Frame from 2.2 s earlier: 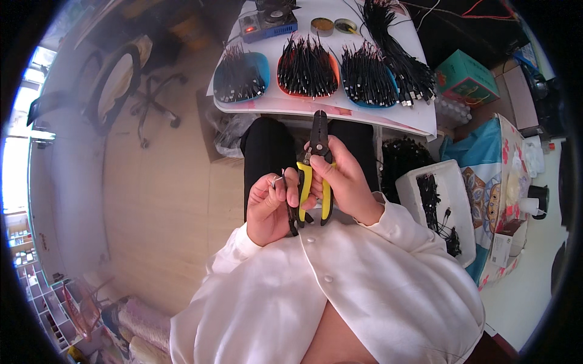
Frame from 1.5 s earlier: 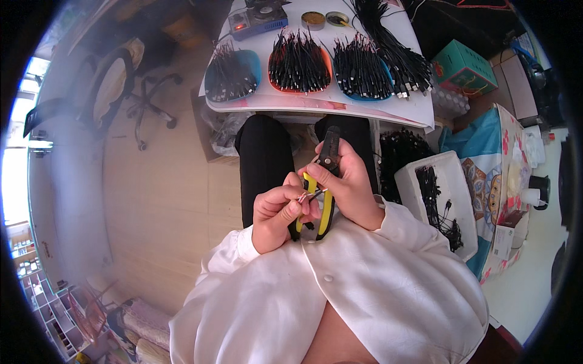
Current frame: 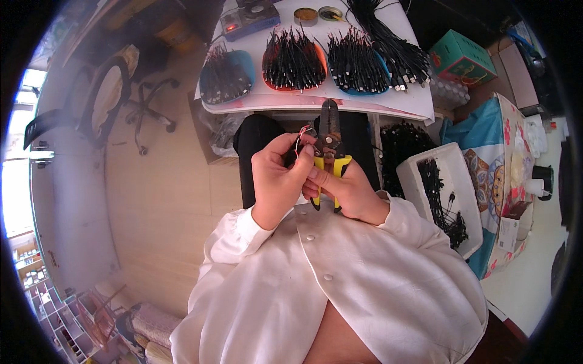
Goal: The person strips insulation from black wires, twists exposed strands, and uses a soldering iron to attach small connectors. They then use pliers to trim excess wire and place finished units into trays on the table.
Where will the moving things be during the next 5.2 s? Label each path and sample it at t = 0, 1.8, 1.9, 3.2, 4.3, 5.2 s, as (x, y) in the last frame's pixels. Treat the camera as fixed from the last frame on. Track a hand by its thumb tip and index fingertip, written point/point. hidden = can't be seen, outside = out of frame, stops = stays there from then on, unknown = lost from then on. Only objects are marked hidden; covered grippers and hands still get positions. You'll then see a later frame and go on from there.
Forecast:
yellow-handled wire stripper: (329, 150) (322, 164) (322, 163) (322, 164) (318, 167) (349, 123)
small bunch of short black cables: (296, 162) (271, 168) (272, 168) (269, 169) (270, 175) (267, 182)
left hand: (309, 146)/(313, 144) (289, 150)/(289, 146) (289, 151)/(289, 146) (289, 152)/(297, 153) (283, 147)/(294, 161) (284, 168)/(292, 171)
right hand: (309, 168)/(306, 172) (328, 188)/(313, 164) (329, 186)/(315, 162) (324, 187)/(312, 168) (321, 194)/(313, 176) (307, 148)/(319, 131)

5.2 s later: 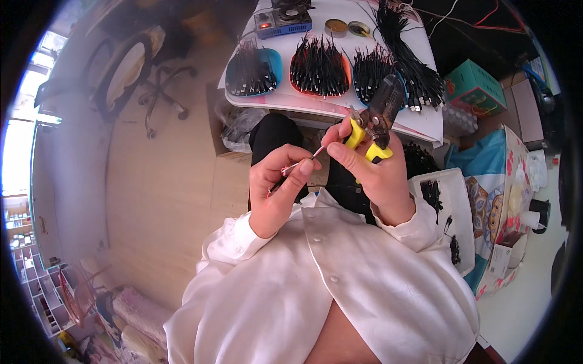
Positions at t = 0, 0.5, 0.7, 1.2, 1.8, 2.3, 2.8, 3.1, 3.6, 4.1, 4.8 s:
yellow-handled wire stripper: (373, 130) (372, 143) (372, 148) (349, 152) (327, 178) (329, 176) (332, 176) (332, 177) (334, 177) (328, 180) (327, 185)
small bunch of short black cables: (288, 175) (285, 170) (287, 168) (282, 164) (276, 165) (278, 167) (279, 167) (277, 168) (278, 169) (276, 168) (276, 174)
left hand: (306, 164)/(313, 168) (302, 156)/(309, 159) (305, 156)/(308, 156) (298, 154)/(299, 156) (297, 148)/(295, 148) (301, 150)/(298, 151) (302, 151)/(300, 152) (302, 151)/(300, 153) (302, 152)/(300, 154) (296, 150)/(301, 150) (293, 158)/(290, 153)
right hand: (332, 147)/(344, 134) (324, 149)/(336, 135) (319, 149)/(337, 134) (319, 173)/(322, 152) (326, 209)/(315, 189) (330, 203)/(324, 189) (334, 199)/(330, 185) (330, 200)/(328, 190) (333, 200)/(330, 185) (331, 215)/(323, 204) (328, 219)/(314, 205)

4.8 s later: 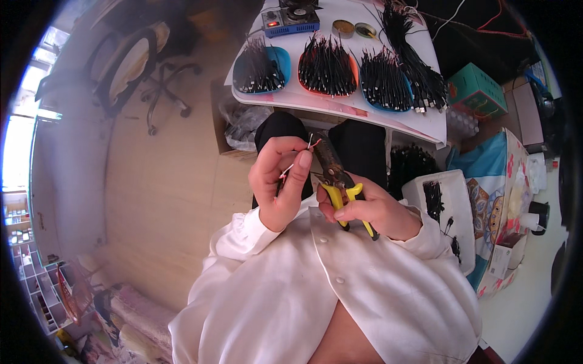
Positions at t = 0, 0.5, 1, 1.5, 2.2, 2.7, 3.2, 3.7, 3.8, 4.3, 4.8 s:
yellow-handled wire stripper: (338, 182) (336, 182) (336, 184) (337, 184) (339, 183) (442, 146) (430, 135) (429, 124) stops
small bunch of short black cables: (287, 170) (287, 177) (288, 178) (287, 178) (289, 178) (280, 172) (329, 161) (335, 150) (331, 147) (317, 144) (284, 115)
left hand: (305, 155)/(302, 149) (302, 159)/(297, 154) (304, 160)/(297, 156) (303, 159)/(298, 155) (305, 158)/(300, 155) (297, 162)/(292, 163) (329, 162)/(337, 135) (336, 123)/(354, 123) (331, 118)/(351, 118) (302, 110)/(319, 108) (257, 89)/(271, 84)
right hand: (338, 216)/(324, 202) (338, 219)/(327, 207) (338, 219)/(327, 206) (340, 218)/(330, 209) (336, 212)/(329, 203) (431, 144)/(426, 128) (425, 146)/(436, 136) (422, 129)/(438, 113) (423, 132)/(422, 123) (340, 152)/(322, 159) (396, 171)/(384, 179)

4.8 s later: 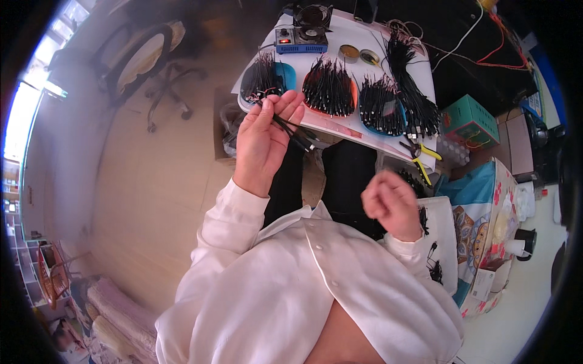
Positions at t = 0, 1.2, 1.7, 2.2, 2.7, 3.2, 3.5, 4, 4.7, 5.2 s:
small bunch of short black cables: (285, 127) (314, 147) (315, 148) (314, 151) (314, 151) (319, 158) (316, 154) (313, 150) (317, 154) (318, 157)
left hand: (264, 100)/(278, 97) (295, 116)/(317, 110) (294, 122)/(311, 115) (294, 122)/(307, 115) (310, 140)/(320, 152) (317, 152)/(328, 162) (306, 144)/(319, 150) (295, 116)/(312, 117) (313, 126)/(327, 128) (320, 142)/(330, 152)
right hand: (384, 186)/(371, 193) (331, 158)/(321, 153) (325, 160)/(323, 150) (318, 165)/(323, 156) (341, 136)/(333, 135) (327, 144)/(323, 144) (339, 137)/(325, 137) (322, 161)/(326, 156) (311, 163)/(321, 163) (333, 138)/(328, 134)

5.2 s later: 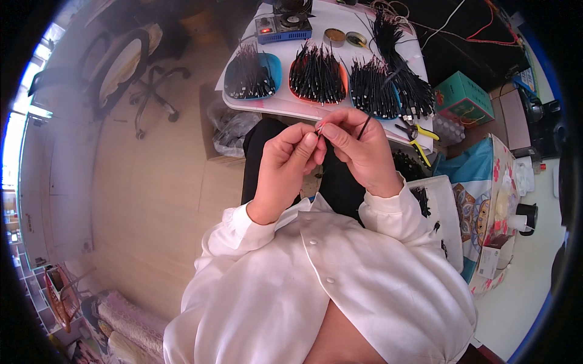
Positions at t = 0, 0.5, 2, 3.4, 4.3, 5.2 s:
small bunch of short black cables: (313, 151) (318, 162) (325, 142) (325, 173) (323, 173) (320, 169)
left hand: (314, 134)/(325, 144) (324, 151)/(335, 159) (327, 127)/(339, 129) (339, 161)/(345, 169) (335, 161)/(345, 167) (332, 161)/(334, 170)
right hand: (327, 129)/(321, 125) (335, 143)/(330, 141) (343, 132)/(346, 120) (347, 149)/(346, 154) (344, 146)/(340, 150) (337, 168)/(345, 146)

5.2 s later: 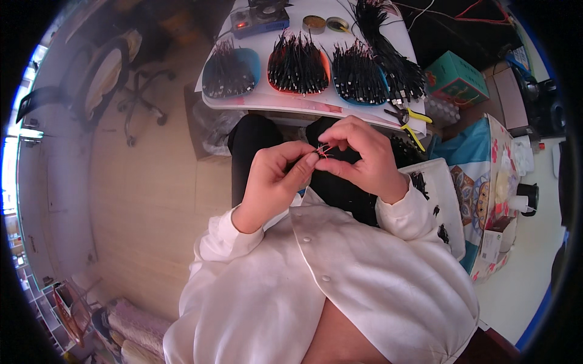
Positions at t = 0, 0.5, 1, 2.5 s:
left hand: (314, 156)/(318, 165) (313, 164)/(314, 171) (315, 168)/(314, 178) (311, 173)/(316, 165)
right hand: (320, 163)/(327, 139) (352, 124)/(352, 120) (335, 172)/(332, 155) (340, 166)/(338, 168)

